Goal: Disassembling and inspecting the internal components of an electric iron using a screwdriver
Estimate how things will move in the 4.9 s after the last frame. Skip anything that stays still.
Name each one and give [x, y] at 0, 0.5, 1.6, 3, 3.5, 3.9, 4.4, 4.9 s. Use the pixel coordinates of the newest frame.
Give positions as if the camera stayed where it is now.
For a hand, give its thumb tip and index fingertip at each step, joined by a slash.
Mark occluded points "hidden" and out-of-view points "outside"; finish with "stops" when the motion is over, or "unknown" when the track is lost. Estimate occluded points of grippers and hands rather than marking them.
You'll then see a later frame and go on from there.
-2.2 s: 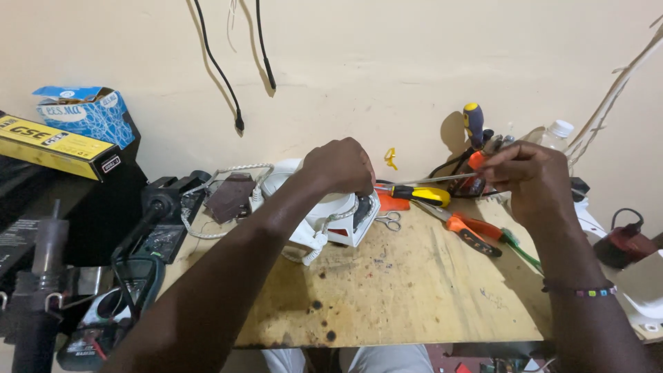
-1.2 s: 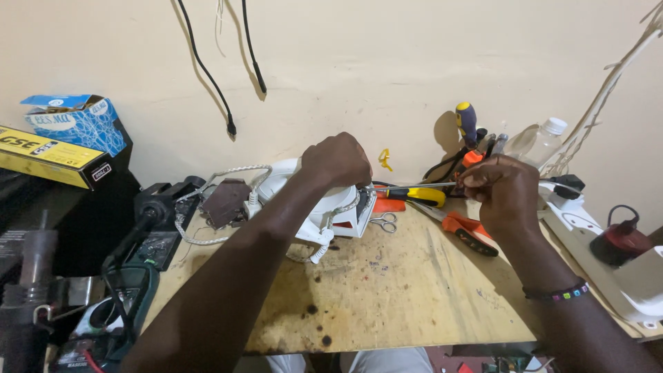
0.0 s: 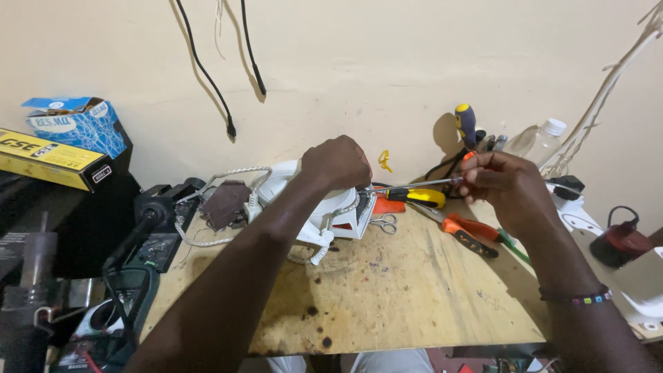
long red-handled screwdriver: [450, 180] [450, 182] [448, 190] [439, 207] [436, 212] [446, 184] [440, 189] [445, 197]
left hand: [354, 181]/[362, 181] [354, 181]/[363, 183] [352, 178]/[362, 181] [366, 194]/[373, 190] [366, 191]/[373, 193] [361, 186]/[367, 184] [369, 163]/[378, 180] [366, 161]/[369, 176]
right hand: [467, 176]/[464, 170] [470, 166]/[461, 163] [458, 171]/[454, 173] [443, 211]/[450, 221] [445, 217]/[442, 225] [460, 197]/[454, 173] [465, 172]/[453, 171] [454, 201]/[450, 192]

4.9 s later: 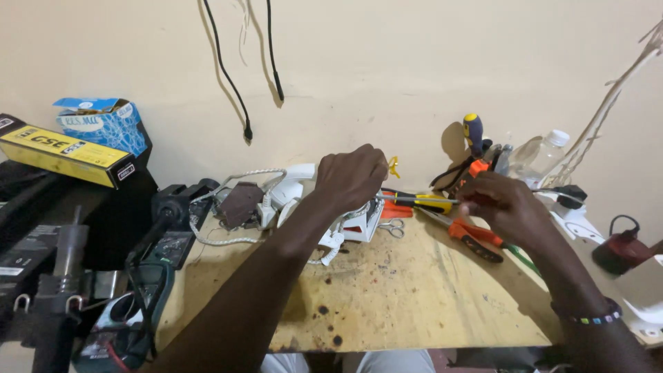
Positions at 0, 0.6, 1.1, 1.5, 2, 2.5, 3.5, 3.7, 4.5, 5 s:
long red-handled screwdriver: [452, 201] [450, 208] [445, 213] [460, 199] [454, 201] [450, 205] [450, 207] [451, 207] [449, 210] [446, 211]
left hand: [378, 165]/[380, 180] [378, 165]/[383, 179] [373, 175]/[385, 178] [370, 182]/[378, 178] [369, 211]/[375, 188] [370, 216]/[375, 189] [362, 200]/[358, 197] [372, 190]/[355, 197] [358, 186]/[345, 197] [367, 179]/[359, 182]
right hand: [461, 205]/[457, 197] [459, 216]/[454, 207] [447, 212]/[459, 231] [470, 208]/[465, 203] [466, 208]/[457, 200] [458, 212]/[452, 203] [455, 213]/[451, 205] [456, 214]/[451, 207] stops

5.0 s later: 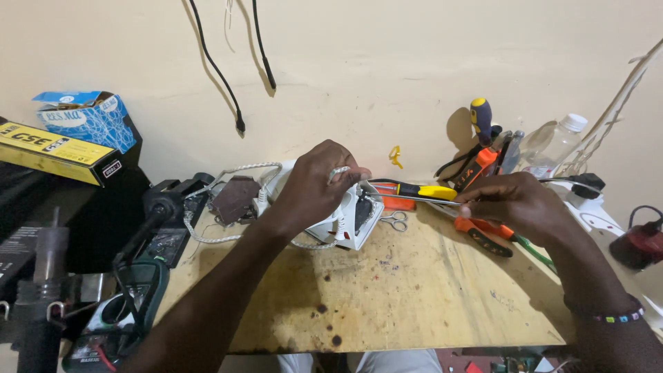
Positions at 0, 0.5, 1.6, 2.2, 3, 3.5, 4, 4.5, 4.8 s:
long red-handled screwdriver: [452, 203] [452, 210] [440, 216] [434, 217] [441, 216] [436, 216] [434, 209] [440, 201] [443, 193]
left hand: [365, 172]/[357, 174] [362, 165]/[351, 172] [357, 161]/[350, 169] [357, 160]/[349, 174] [354, 160]/[348, 175] [355, 159]/[352, 173] [354, 161]/[354, 177] [352, 159]/[351, 171] [353, 155]/[344, 174]
right hand: [461, 210]/[455, 204] [456, 225]/[462, 218] [460, 233]/[445, 225] [450, 225]/[431, 228] [455, 245]/[445, 230] [450, 220]/[451, 226] [458, 222]/[436, 205] [468, 219]/[433, 190] [472, 199]/[437, 185]

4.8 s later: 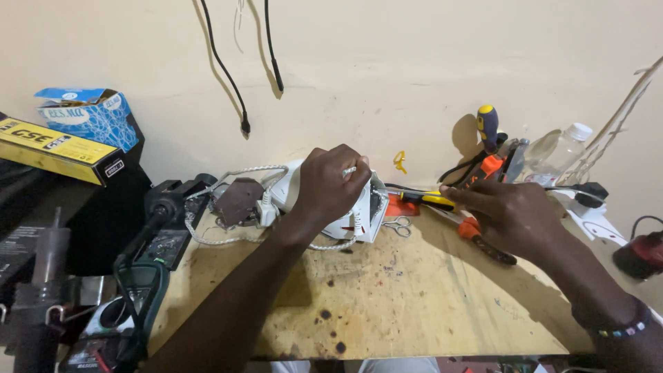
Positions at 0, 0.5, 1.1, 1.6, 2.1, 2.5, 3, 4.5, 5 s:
long red-handled screwdriver: [450, 200] [448, 208] [440, 220] [446, 207] [452, 201] [449, 208] [447, 207] [440, 224] [439, 222]
left hand: [361, 160]/[352, 179] [359, 161]/[351, 177] [357, 164]/[357, 173] [358, 163]/[354, 178] [358, 161]/[365, 173] [358, 162]/[361, 175] [357, 162]/[361, 175] [356, 160]/[354, 175] [358, 160]/[351, 176]
right hand: [479, 207]/[444, 191] [471, 220]/[448, 200] [457, 238]/[454, 243] [460, 220]/[445, 200] [472, 210]/[460, 197] [478, 215]/[450, 201] [479, 215]/[451, 203] [452, 241]/[439, 229] [453, 225]/[444, 233]

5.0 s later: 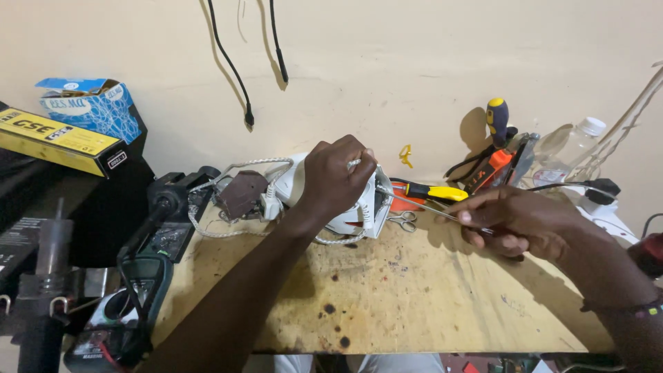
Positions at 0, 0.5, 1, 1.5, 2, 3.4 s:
white electric iron with braided cord: [339, 197] [338, 197] [338, 197] [337, 196] [338, 197] [335, 221]
left hand: [366, 153]/[359, 169] [364, 155]/[358, 170] [365, 154]/[358, 170] [363, 153]/[354, 169] [365, 153]/[355, 170] [385, 196]/[362, 205]
right hand: [463, 220]/[453, 227] [467, 228]/[446, 209] [489, 225]/[453, 204] [453, 242]/[436, 234] [461, 228]/[441, 217] [472, 223]/[459, 212]

